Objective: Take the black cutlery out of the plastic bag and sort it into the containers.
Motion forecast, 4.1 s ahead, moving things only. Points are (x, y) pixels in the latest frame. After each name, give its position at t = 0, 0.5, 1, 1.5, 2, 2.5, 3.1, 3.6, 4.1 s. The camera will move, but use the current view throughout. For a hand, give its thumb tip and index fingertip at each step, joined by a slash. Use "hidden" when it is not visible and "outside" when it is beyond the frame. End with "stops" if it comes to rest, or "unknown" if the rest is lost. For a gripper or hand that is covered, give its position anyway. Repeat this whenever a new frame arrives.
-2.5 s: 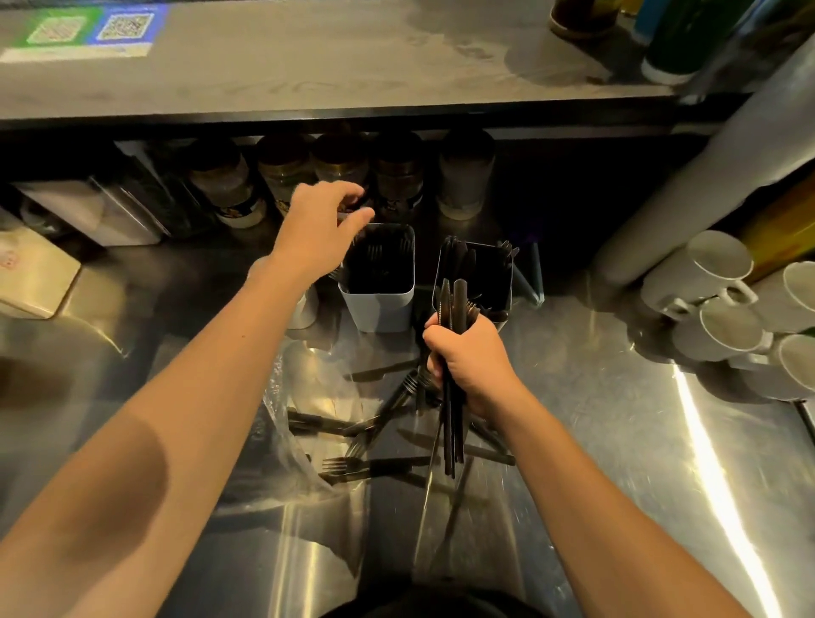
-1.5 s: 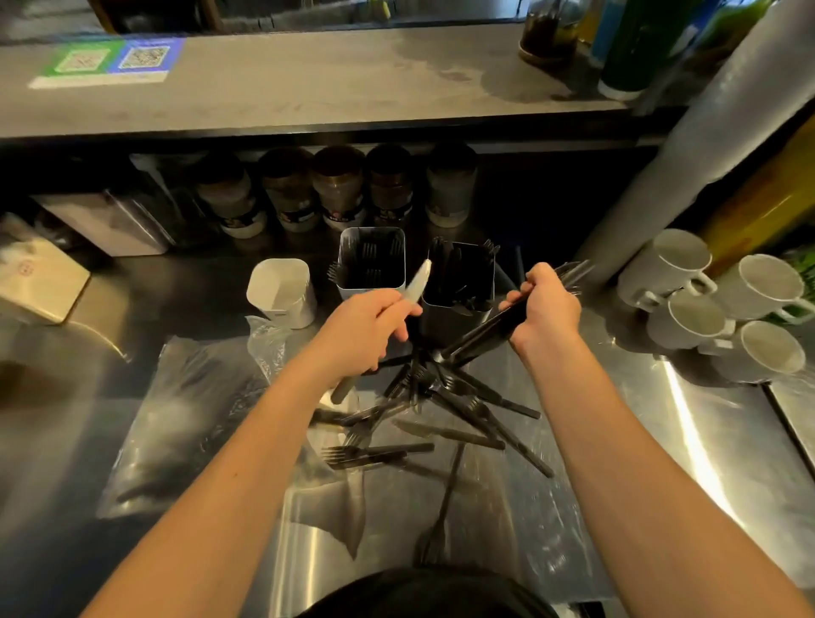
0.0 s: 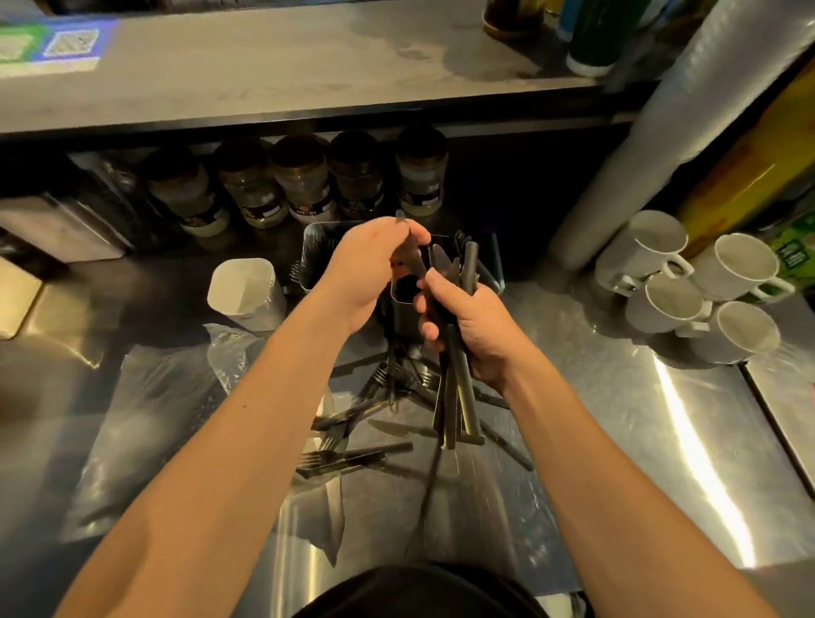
bunch of black forks and knives: (456, 347) (443, 342) (442, 336) (448, 336) (450, 354) (456, 374) (479, 360) (482, 333) (456, 325)
few black plastic knives: (410, 248) (394, 250) (375, 252) (390, 284) (360, 281) (367, 219) (408, 234) (408, 244) hidden
left hand: (400, 232)/(428, 241) (438, 262)/(437, 269) (317, 165)/(335, 173) (447, 252)/(450, 255) (408, 216)/(405, 229) (305, 155)/(321, 165) (392, 173)/(397, 186) (425, 232)/(424, 247) (453, 244)/(431, 240)
right hand: (422, 275)/(416, 293) (400, 290)/(412, 298) (413, 253)/(416, 289) (408, 283)/(415, 282) (428, 281)/(428, 290) (430, 310)/(420, 310) (473, 297)/(464, 298) (469, 269)/(467, 270) (450, 249)/(450, 262)

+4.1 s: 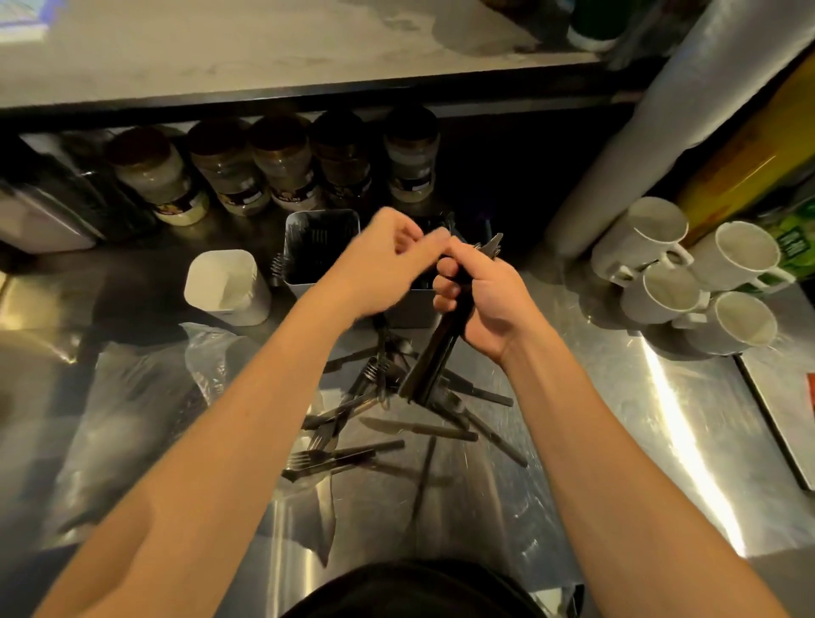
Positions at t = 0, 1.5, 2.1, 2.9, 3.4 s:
bunch of black forks and knives: (448, 325) (448, 308) (382, 336) (306, 195) hidden
left hand: (446, 239)/(422, 233) (412, 227)/(394, 203) (358, 245)/(375, 242) (256, 170)/(293, 168) (303, 218)/(315, 210)
right hand: (442, 243)/(443, 257) (452, 262)/(452, 255) (358, 275)/(349, 270) (297, 156)/(290, 146) (320, 242)/(331, 228)

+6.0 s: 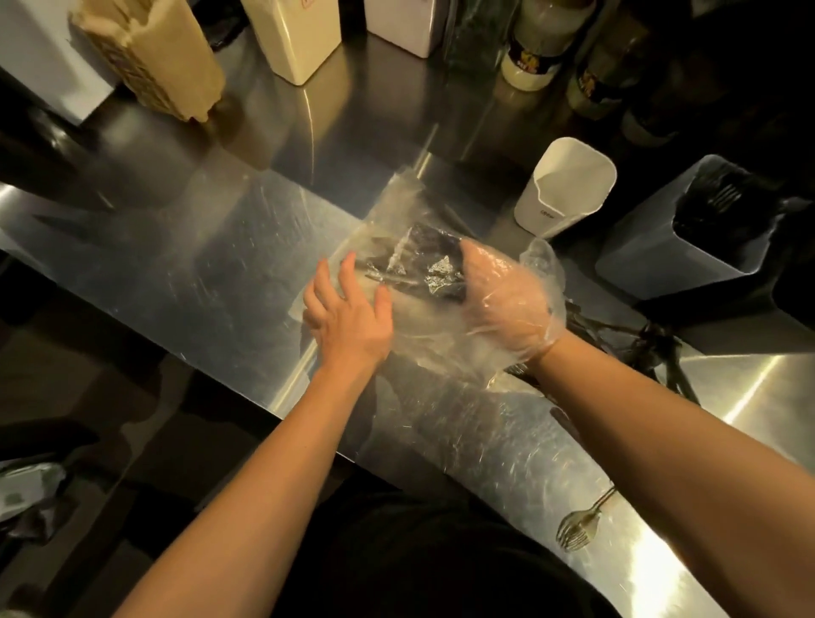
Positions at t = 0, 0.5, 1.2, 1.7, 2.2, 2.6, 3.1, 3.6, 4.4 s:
large bunch of mixed black cutlery: hidden (473, 272) (622, 329) (720, 343) (779, 336) (779, 329) (734, 345) (789, 353) outside
clear plastic bag: (414, 287) (473, 315) (615, 384) outside outside stops
few pieces of black cutlery: hidden hidden hidden hidden hidden hidden (786, 150) (745, 173) (749, 198)
left hand: (379, 287)/(347, 255) (435, 258)/(405, 207) (613, 264)/(603, 239) (694, 217)/(720, 229) (796, 255)/(761, 247) outside (801, 45)/outside (812, 15)/(809, 51) outside

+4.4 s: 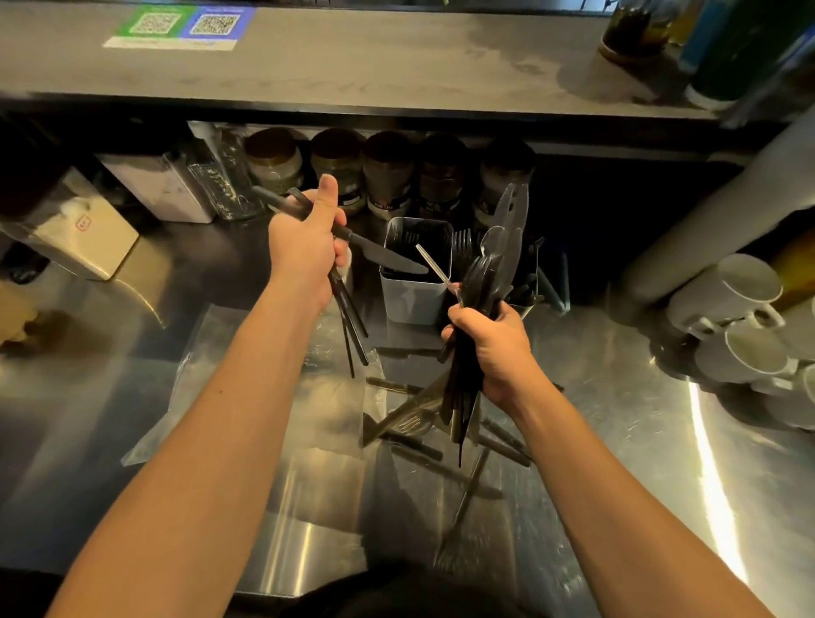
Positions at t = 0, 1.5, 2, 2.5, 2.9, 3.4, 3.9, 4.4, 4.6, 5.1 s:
large bunch of mixed black cutlery: (479, 319) (564, 321) (563, 326) (562, 325) (566, 326) (507, 325) (445, 316) (434, 308) (433, 310) (439, 314)
few pieces of black cutlery: (334, 255) (452, 243) (448, 240) (468, 234) (477, 223) (364, 252) (290, 247) (287, 263) (291, 269) (297, 253)
small clear plastic spoon: hidden (447, 233) (460, 233) (424, 236) (394, 238) (361, 241) hidden hidden hidden (356, 295)
small clear plastic spoon: (490, 250) (594, 257) (595, 264) (597, 265) (601, 266) (531, 256) (460, 251) (448, 247) (446, 248) (453, 250)
left hand: (328, 178)/(336, 201) (462, 176)/(476, 164) (456, 178)/(465, 162) (494, 189)/(501, 176) (498, 188)/(507, 184) (333, 183)/(346, 188) (271, 184)/(279, 193) (283, 215)/(295, 212) (286, 215)/(298, 214) (267, 192)/(287, 203)
right hand: (444, 314)/(448, 296) (533, 309)/(542, 305) (531, 314)/(540, 308) (535, 312)/(541, 306) (540, 311)/(547, 306) (476, 314)/(484, 310) (414, 308)/(418, 290) (406, 301)/(409, 285) (404, 304)/(407, 290) (412, 307)/(417, 296)

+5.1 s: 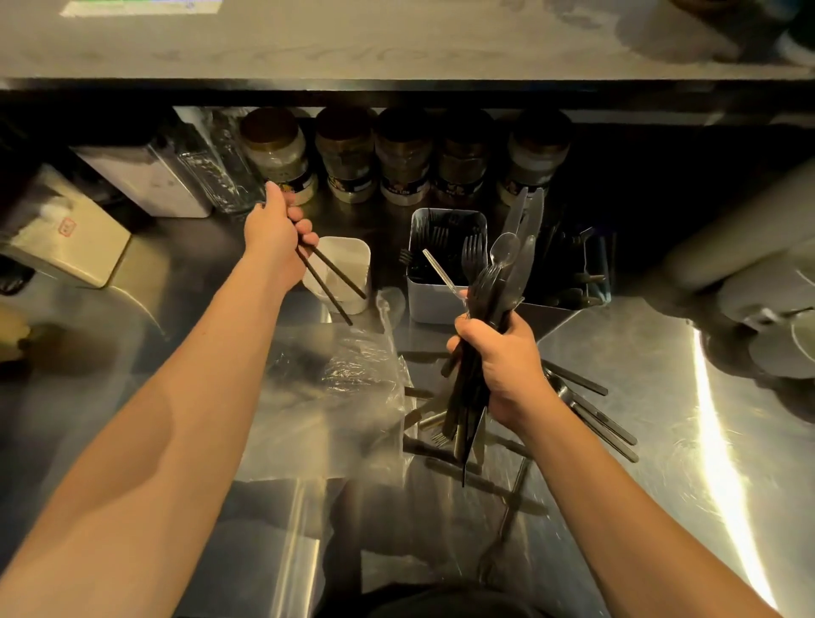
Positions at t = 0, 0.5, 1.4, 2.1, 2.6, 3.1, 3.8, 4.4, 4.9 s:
large bunch of mixed black cutlery: (486, 331) (522, 347) (556, 342) (566, 359) (562, 363) (566, 363) (505, 359) (436, 337) (437, 352)
few pieces of black cutlery: (312, 257) (378, 200) hidden hidden hidden hidden hidden hidden hidden
small clear plastic spoon: (502, 256) (546, 272) (585, 272) (588, 272) (586, 282) (599, 278) (502, 273) hidden hidden
black plastic fork: hidden hidden hidden (509, 265) (447, 201) hidden hidden hidden hidden
left hand: (274, 188)/(297, 201) (343, 128)/(355, 133) (468, 244)/(466, 218) (503, 227)/(525, 229) (452, 208)/(450, 156) (450, 231)/(451, 223) (504, 253)/(498, 260) (314, 233)/(323, 217) (428, 223)/(443, 239)
right hand: (454, 323)/(460, 311) (486, 335)/(495, 326) (522, 331)/(532, 322) (528, 351)/(529, 337) (524, 347)/(518, 320) (533, 343)/(516, 316) (469, 349)/(467, 330) (402, 337)/(399, 316) (404, 355)/(393, 340)

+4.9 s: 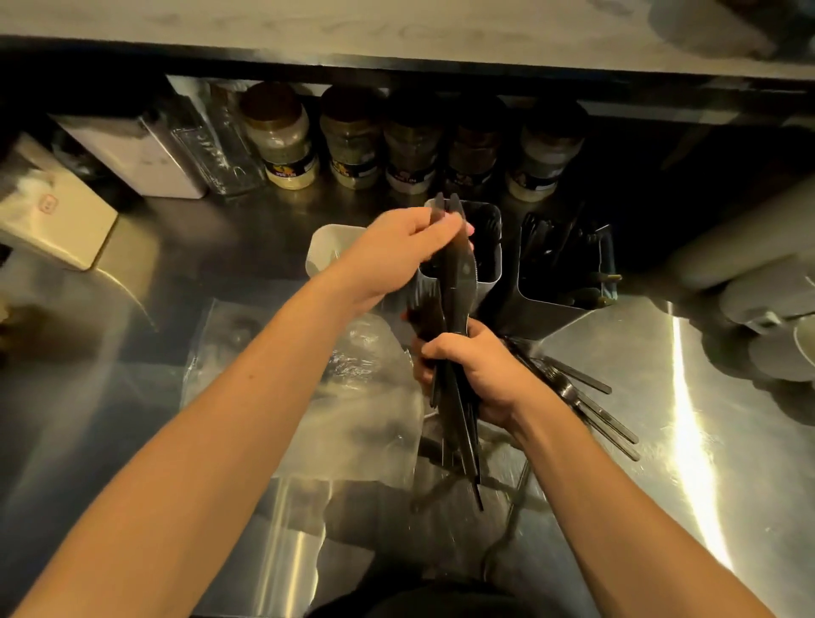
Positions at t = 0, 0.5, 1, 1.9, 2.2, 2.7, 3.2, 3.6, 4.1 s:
large bunch of mixed black cutlery: (453, 350) (524, 385) (584, 391) (632, 375) (642, 375) (645, 363) (624, 369) (641, 380) (700, 400)
pair of black plastic knives: (451, 261) (424, 183) (538, 194) (572, 167) (588, 204) hidden hidden hidden hidden
black plastic knife: hidden hidden hidden hidden hidden hidden (600, 230) (567, 209) hidden
left hand: (449, 216)/(463, 233) (442, 76)/(450, 109) (543, 123)/(560, 134) (581, 73)/(584, 82) (585, 148)/(595, 136) (615, 222)/(607, 213) (585, 175)/(622, 188) (574, 212)/(570, 190) (601, 216)/(621, 219)
right hand: (420, 353)/(405, 336) (492, 379)/(471, 348) (560, 390)/(536, 365) (602, 361)/(603, 346) (614, 363)/(621, 354) (618, 345)/(625, 331) (589, 340)/(596, 309) (612, 350)/(613, 342) (678, 362)/(615, 334)

